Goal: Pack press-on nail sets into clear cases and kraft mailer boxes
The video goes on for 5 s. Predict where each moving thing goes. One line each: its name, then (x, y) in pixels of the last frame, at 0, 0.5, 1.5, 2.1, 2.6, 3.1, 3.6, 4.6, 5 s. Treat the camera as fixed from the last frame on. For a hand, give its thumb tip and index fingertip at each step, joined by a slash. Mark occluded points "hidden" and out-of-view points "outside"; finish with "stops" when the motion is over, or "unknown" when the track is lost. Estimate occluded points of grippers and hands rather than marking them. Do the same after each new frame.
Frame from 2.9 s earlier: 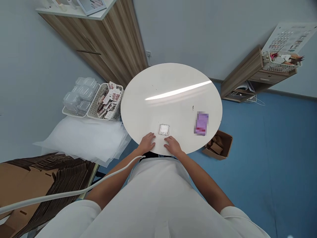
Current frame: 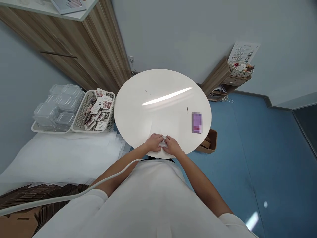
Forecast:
white foam wrapping sheet: (164, 133) (163, 133) (162, 133) (164, 134) (164, 134) (164, 134) (161, 132) (157, 134) (162, 132)
left hand: (160, 147)/(163, 143) (160, 144)/(161, 143) (155, 134)/(153, 135) (156, 134)/(155, 129) (161, 148)/(166, 138) (160, 149)/(166, 138) (160, 151)/(165, 140) (154, 140)/(152, 139) (162, 142)/(164, 143)
right hand: (164, 148)/(165, 144) (163, 146)/(164, 145) (168, 135)/(167, 133) (176, 134)/(178, 129) (171, 138)/(178, 135) (173, 138)/(174, 136) (168, 140)/(165, 136) (164, 144)/(163, 136) (165, 143)/(163, 136)

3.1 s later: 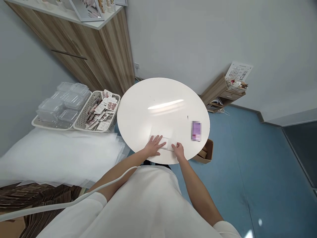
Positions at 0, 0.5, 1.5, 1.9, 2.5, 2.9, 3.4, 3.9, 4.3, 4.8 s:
small clear case of press-on nails: (164, 143) (163, 144) (158, 144) (164, 144) (161, 145) (161, 147) (161, 149) (163, 139) stops
left hand: (159, 155)/(166, 143) (160, 156)/(165, 146) (155, 144)/(152, 144) (163, 147)/(164, 148) (158, 145)/(160, 140) (158, 149)/(162, 144) (156, 155)/(163, 146) (159, 141)/(158, 139) (158, 138)/(156, 139) (157, 140)/(160, 138)
right hand: (173, 144)/(174, 142) (168, 146)/(165, 141) (164, 149)/(163, 142) (165, 148)/(163, 142) (164, 144)/(165, 140) (163, 148)/(162, 140) (163, 158)/(161, 143) (163, 144)/(164, 143) (165, 140)/(170, 136) (165, 146)/(163, 139)

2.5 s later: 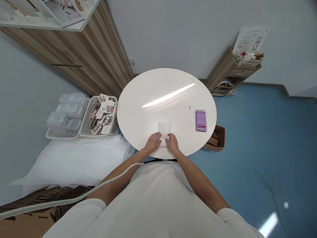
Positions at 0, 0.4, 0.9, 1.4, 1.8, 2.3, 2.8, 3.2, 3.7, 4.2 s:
small clear case of press-on nails: (164, 141) (164, 143) (164, 145) (165, 134) (166, 132) (164, 134) (164, 133) (162, 132) (135, 125) (126, 119)
white foam wrapping sheet: (164, 134) (164, 138) (164, 141) (165, 133) (165, 132) (164, 134) (164, 133) (162, 132) (135, 125) (126, 119)
left hand: (160, 141)/(162, 136) (161, 145)/(165, 139) (160, 152)/(166, 141) (161, 137)/(160, 135) (160, 134)/(158, 135) (159, 136)/(162, 133) (160, 138)/(155, 134) (160, 139)/(157, 134) (134, 132)/(132, 128) (126, 127)/(123, 122)
right hand: (167, 139)/(167, 135) (166, 143)/(164, 136) (167, 153)/(164, 139) (166, 139)/(167, 138) (168, 135)/(173, 130) (168, 141)/(166, 134) (171, 144)/(170, 134) (166, 141)/(165, 132) (140, 136)/(140, 128) (129, 130)/(131, 121)

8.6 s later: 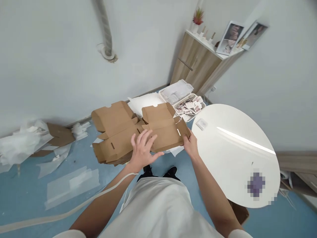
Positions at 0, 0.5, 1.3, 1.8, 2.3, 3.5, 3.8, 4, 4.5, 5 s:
kraft cardboard mailer box: (163, 127) (225, 149) (228, 158) (232, 157) (228, 157) (220, 155) stops
left hand: (161, 150)/(156, 137) (206, 156)/(202, 152) (210, 152)/(206, 147) (209, 159)/(214, 158) (212, 161)/(219, 156) (199, 151)/(201, 140) (205, 147)/(204, 144) (210, 153)/(207, 146) (202, 150)/(200, 149) (207, 161)/(212, 146)
right hand: (185, 135)/(184, 127) (241, 168)/(239, 162) (234, 180)/(228, 178) (244, 170)/(242, 169) (235, 164)/(232, 164) (213, 172)/(224, 161) (212, 170)/(223, 159) (211, 169)/(222, 158) (208, 172)/(220, 158) (210, 173)/(220, 159)

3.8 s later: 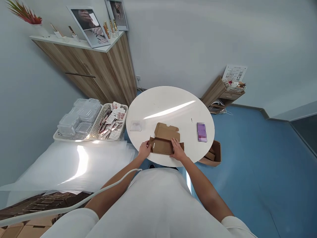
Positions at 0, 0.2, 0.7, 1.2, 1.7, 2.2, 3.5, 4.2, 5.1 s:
kraft cardboard mailer box: (165, 139) (165, 140) (163, 142) (163, 142) (168, 142) (170, 142) (171, 141) (174, 131) (174, 131)
left hand: (151, 145)/(150, 141) (157, 146)/(153, 141) (151, 149)/(150, 149) (157, 158)/(154, 140) (161, 159)/(160, 140) (163, 160)/(161, 140) (164, 157)/(159, 145) (165, 145)/(162, 142) (153, 150)/(153, 151)
right hand: (170, 156)/(171, 139) (168, 157)/(170, 140) (167, 163)/(168, 142) (169, 162)/(168, 142) (182, 153)/(189, 147) (182, 151)/(182, 149) (178, 151)/(182, 147) (181, 145)/(182, 140) unknown

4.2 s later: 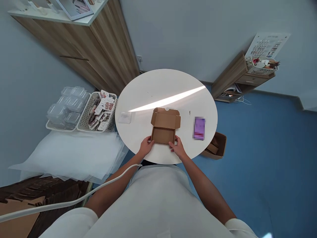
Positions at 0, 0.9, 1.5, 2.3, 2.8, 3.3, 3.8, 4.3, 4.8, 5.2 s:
small clear case of press-on nails: (125, 117) (125, 117) (123, 118) (129, 136) (158, 136) (163, 137) (163, 136) (164, 136) (164, 136) hidden
white foam wrapping sheet: (125, 117) (125, 117) (123, 118) (129, 136) (158, 136) (163, 137) (163, 136) (164, 136) (164, 136) hidden
kraft cardboard mailer box: (164, 127) (165, 126) (165, 126) (165, 126) (165, 126) (165, 126) (165, 126) (164, 127) (165, 133) (165, 139)
left hand: (154, 141)/(152, 137) (140, 145)/(142, 145) (123, 125)/(119, 118) (126, 139)/(125, 135) (153, 140)/(152, 135) (159, 139)/(159, 136) (160, 139)/(160, 134) (146, 117)/(152, 121) (146, 123)/(154, 125) (156, 139)/(153, 133)

